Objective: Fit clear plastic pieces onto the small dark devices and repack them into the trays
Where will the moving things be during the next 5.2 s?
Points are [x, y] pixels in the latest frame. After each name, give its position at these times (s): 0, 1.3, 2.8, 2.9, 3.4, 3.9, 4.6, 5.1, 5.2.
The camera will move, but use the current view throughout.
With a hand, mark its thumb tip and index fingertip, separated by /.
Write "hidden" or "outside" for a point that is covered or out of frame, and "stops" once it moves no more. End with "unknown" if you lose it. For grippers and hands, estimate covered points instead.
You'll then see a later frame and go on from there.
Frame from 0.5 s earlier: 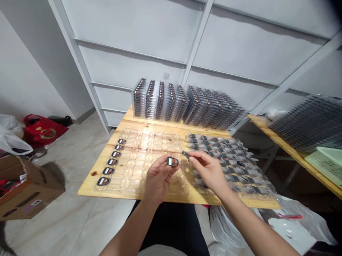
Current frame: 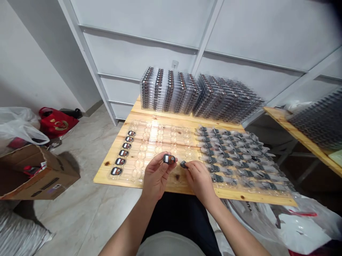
small dark device with white display: [169, 159] [177, 161] [176, 162] [176, 162] [170, 161] [171, 162] [176, 163] [180, 161] [180, 160]
small dark insert with clear plastic tab: [183, 164] hidden hidden hidden [185, 166] [186, 162] [173, 161] [176, 158] [177, 158]
left hand: [168, 163]/[166, 154] [179, 167]/[176, 157] [178, 167]/[175, 158] [178, 167]/[175, 157] [169, 165]/[167, 157] [171, 166]/[168, 157] [177, 168]/[174, 158] [182, 166]/[177, 159] [183, 165]/[178, 159]
right hand: [188, 168]/[185, 165] [184, 160]/[180, 161] [183, 162]/[178, 163] [183, 162]/[179, 163] [188, 166]/[188, 165] [186, 164]/[186, 159] [182, 165]/[172, 160] [182, 164]/[178, 158] [183, 163]/[179, 157]

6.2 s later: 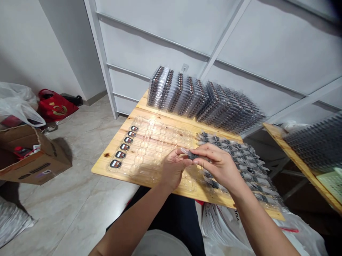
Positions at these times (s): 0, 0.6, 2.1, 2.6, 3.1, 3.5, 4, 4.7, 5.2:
small dark device with white display: [192, 155] [232, 172] [277, 175] [288, 174] [292, 167] [295, 165] [300, 167] [285, 177] [291, 170]
small dark insert with clear plastic tab: [189, 153] [228, 170] [276, 172] [284, 172] [289, 164] [292, 162] [296, 164] [281, 174] [288, 168]
left hand: [193, 161]/[187, 154] [234, 178]/[225, 167] [285, 175]/[272, 171] [297, 180]/[278, 165] [299, 169]/[281, 157] [299, 166]/[281, 153] [305, 170]/[283, 157] [292, 184]/[284, 171] [288, 170]/[285, 161]
right hand: [195, 159]/[190, 153] [238, 177]/[229, 169] [279, 179]/[271, 171] [299, 181]/[282, 167] [299, 175]/[291, 164] [306, 170]/[298, 162] [316, 174]/[305, 166] [291, 182]/[285, 179] [295, 177]/[291, 175]

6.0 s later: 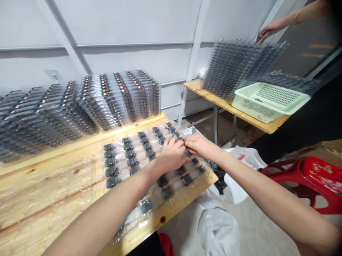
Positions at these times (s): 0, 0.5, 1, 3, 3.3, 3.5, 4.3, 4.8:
small dark device with clear plastic tab: hidden hidden hidden [181, 146] [181, 146] [182, 146] outside hidden
left hand: [190, 160]/[186, 149] [194, 158]/[186, 149] [184, 176]/[179, 162] unknown
right hand: [186, 148]/[188, 149] [188, 148]/[186, 149] [196, 144]/[189, 143] [187, 148]/[185, 144] [190, 147]/[189, 143] [187, 150]/[184, 145] outside unknown

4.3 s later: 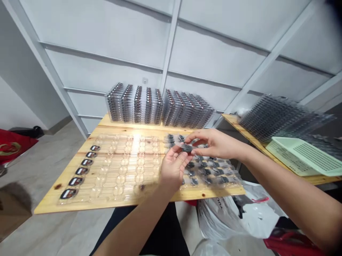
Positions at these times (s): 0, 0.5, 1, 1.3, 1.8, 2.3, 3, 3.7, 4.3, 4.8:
small dark device with clear plastic tab: [186, 148] [163, 142] [162, 142] [163, 141] [160, 140] [158, 141] [159, 142] [161, 144] [181, 153] [236, 157]
left hand: [188, 151]/[182, 146] [165, 145]/[163, 140] [163, 144]/[161, 140] [162, 144]/[159, 141] [160, 144]/[157, 141] [159, 145]/[156, 142] [158, 146]/[155, 143] [161, 146]/[160, 142] [184, 156]/[179, 151] [228, 172]/[228, 168]
right hand: [193, 151]/[186, 145] [166, 144]/[161, 141] [164, 146]/[157, 140] [165, 144]/[159, 138] [160, 144]/[160, 137] [160, 145]/[159, 139] [161, 145]/[159, 140] [163, 146]/[157, 142] [185, 155]/[179, 151] [237, 159]/[233, 156]

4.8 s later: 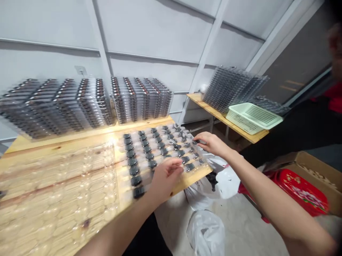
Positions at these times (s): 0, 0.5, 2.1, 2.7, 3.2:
left hand: [183, 168]/[184, 162] [196, 157]/[197, 151] outside outside outside
right hand: [197, 144]/[193, 141] [196, 147]/[192, 146] [71, 212]/[68, 207] outside outside

